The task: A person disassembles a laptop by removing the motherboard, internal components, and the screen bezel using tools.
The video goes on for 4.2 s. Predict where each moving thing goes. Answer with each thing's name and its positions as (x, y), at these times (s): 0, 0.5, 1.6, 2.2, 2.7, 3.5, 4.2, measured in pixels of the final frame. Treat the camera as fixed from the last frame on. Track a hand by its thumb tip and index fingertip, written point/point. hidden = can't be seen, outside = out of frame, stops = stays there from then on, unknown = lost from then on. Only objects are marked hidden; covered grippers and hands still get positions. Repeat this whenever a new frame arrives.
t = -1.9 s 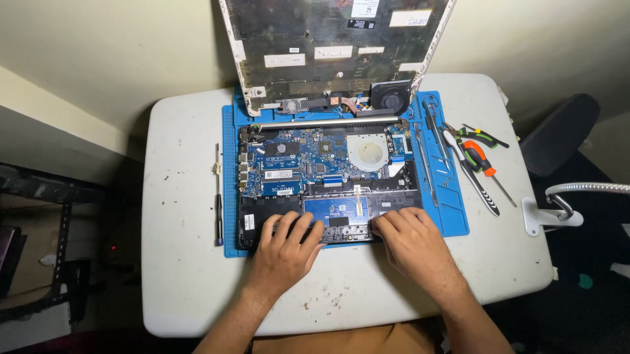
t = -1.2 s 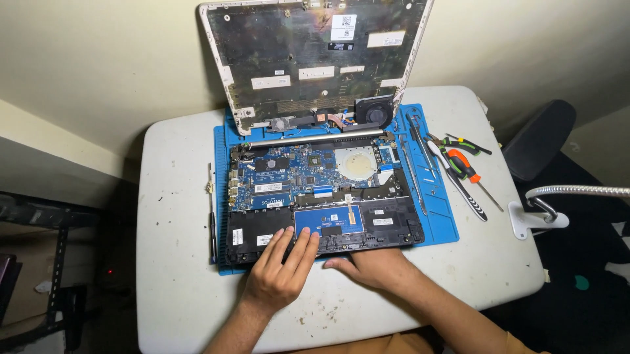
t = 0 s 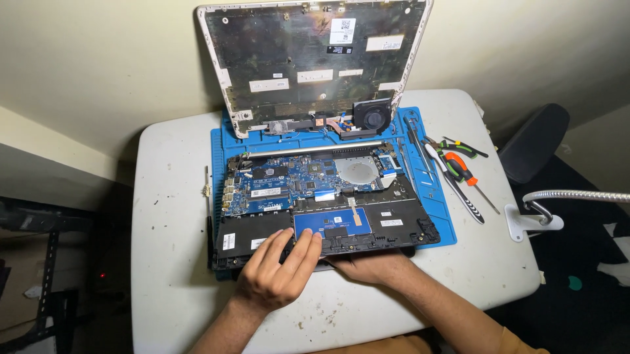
left hand: (317, 242)/(317, 237) (315, 217)/(313, 213) (324, 272)/(316, 256) (332, 274)/(324, 241) (332, 276)/(324, 241) (330, 275)/(323, 242) (327, 276)/(317, 248)
right hand: (328, 254)/(323, 228) (321, 258)/(322, 217) (393, 153)/(391, 138) (404, 153)/(383, 139) (403, 147)/(382, 140) (376, 134)/(367, 130) (234, 168)/(245, 166)

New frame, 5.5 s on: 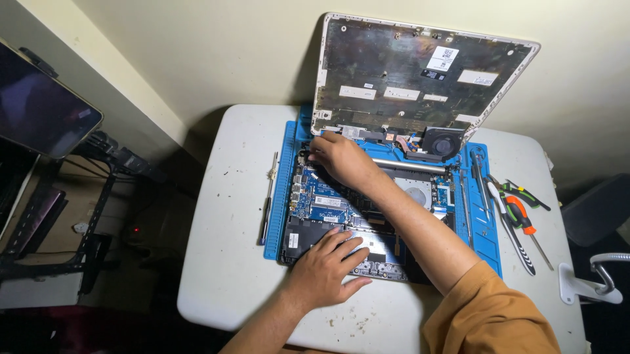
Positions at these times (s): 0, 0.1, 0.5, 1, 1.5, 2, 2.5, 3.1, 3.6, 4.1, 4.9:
small blue circuit board: (443, 195) (443, 195) (443, 195) (443, 195) (443, 195) (443, 195) (444, 193) (441, 192) (436, 197) (445, 190) (436, 140)
short power jack cable: hidden hidden (314, 157) (356, 140) (379, 150) stops
right hand: (310, 155)/(314, 149) (313, 159)/(314, 154) (313, 151)/(316, 149) (356, 139)/(358, 139) (397, 152)/(389, 148) (478, 174)/(466, 164) (433, 200)/(459, 191) (437, 199)/(460, 190) (443, 201)/(465, 196) (454, 197)/(469, 191) (460, 146)/(441, 135)

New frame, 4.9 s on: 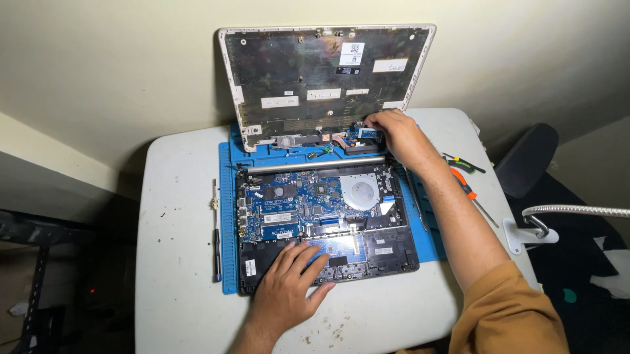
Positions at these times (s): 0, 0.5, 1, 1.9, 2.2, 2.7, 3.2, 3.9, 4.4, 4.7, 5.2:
left hand: (333, 284)/(328, 254) (333, 283)/(327, 255) (333, 284)/(328, 254) (334, 283)/(328, 254) (333, 283)/(328, 254) (256, 236)/(236, 221) (252, 229)/(236, 222) (245, 229)/(236, 221) (240, 229)/(234, 219) (241, 221)/(236, 211) (234, 218)/(234, 203)
right hand: (391, 132)/(370, 127) (382, 132)/(372, 129) (343, 226)/(342, 192) (372, 217)/(365, 215) (362, 218)/(358, 207) (358, 218)/(356, 211) (357, 215)/(355, 207) (358, 216)/(355, 208) (355, 217)/(354, 207) (350, 217)/(348, 206) (341, 222)/(351, 207)

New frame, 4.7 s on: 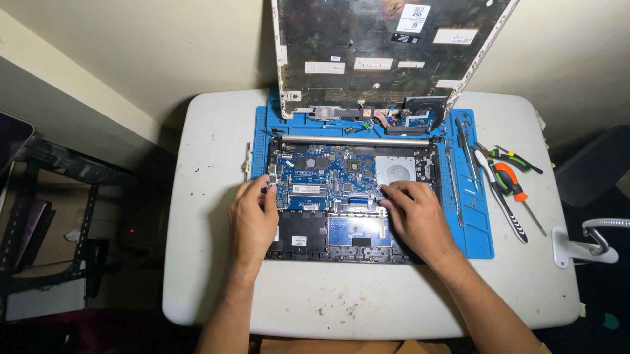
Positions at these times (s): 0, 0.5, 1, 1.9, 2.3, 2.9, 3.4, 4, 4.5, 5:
slim dark-handled precision screwdriver: (246, 171) (246, 171) (246, 171) (246, 171) (246, 171) (237, 191) (219, 213) (218, 210) stops
left hand: (271, 188)/(267, 177) (264, 184)/(266, 169) (267, 180)/(266, 167) (260, 177)/(266, 168) (261, 178)/(265, 168) (235, 210)/(232, 213) (199, 220)/(210, 214) (198, 218)/(214, 211) stops

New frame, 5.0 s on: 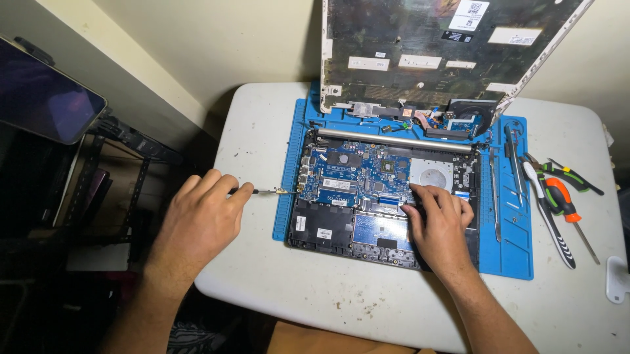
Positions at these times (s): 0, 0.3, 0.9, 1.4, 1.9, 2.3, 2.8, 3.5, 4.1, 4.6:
slim dark-handled precision screwdriver: (255, 191) (255, 189) (272, 188) hidden hidden hidden hidden hidden (307, 182) (356, 203)
left hand: (236, 194)/(251, 191) (237, 194)/(251, 191) (249, 180)/(258, 188) (271, 176)/(266, 194) (285, 165)/(280, 181) (293, 167)/(291, 181) (291, 171)/(287, 181) (294, 168)/(287, 178) (290, 170)/(277, 183) (337, 198)/(333, 207)

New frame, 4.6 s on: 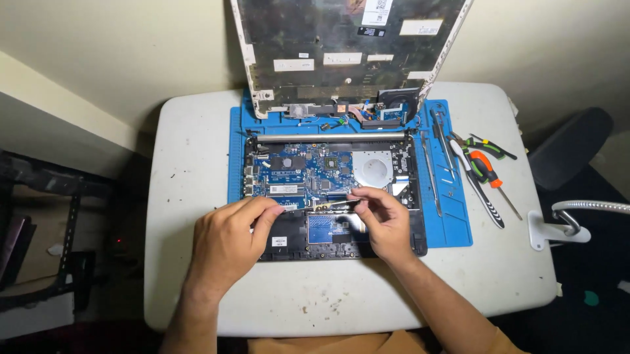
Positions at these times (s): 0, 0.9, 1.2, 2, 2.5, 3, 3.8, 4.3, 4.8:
slim dark-handled precision screwdriver: (300, 208) (308, 211) (314, 213) (296, 211) (227, 212) (231, 203) (233, 187) stops
left hand: (278, 208)/(276, 217) (297, 211)/(300, 224) (307, 222)/(301, 232) (277, 217)/(282, 232) (226, 222)/(225, 218) (233, 222)/(226, 216) (249, 206)/(240, 191) (240, 212)/(234, 196) (247, 200)/(241, 180)
right hand: (354, 205)/(354, 190) (346, 216)/(346, 213) (350, 214)/(349, 209) (367, 194)/(370, 186) (362, 201)/(359, 187) (363, 199)/(364, 187) (363, 198)/(358, 183) (369, 198)/(363, 178) (384, 194)/(379, 170)

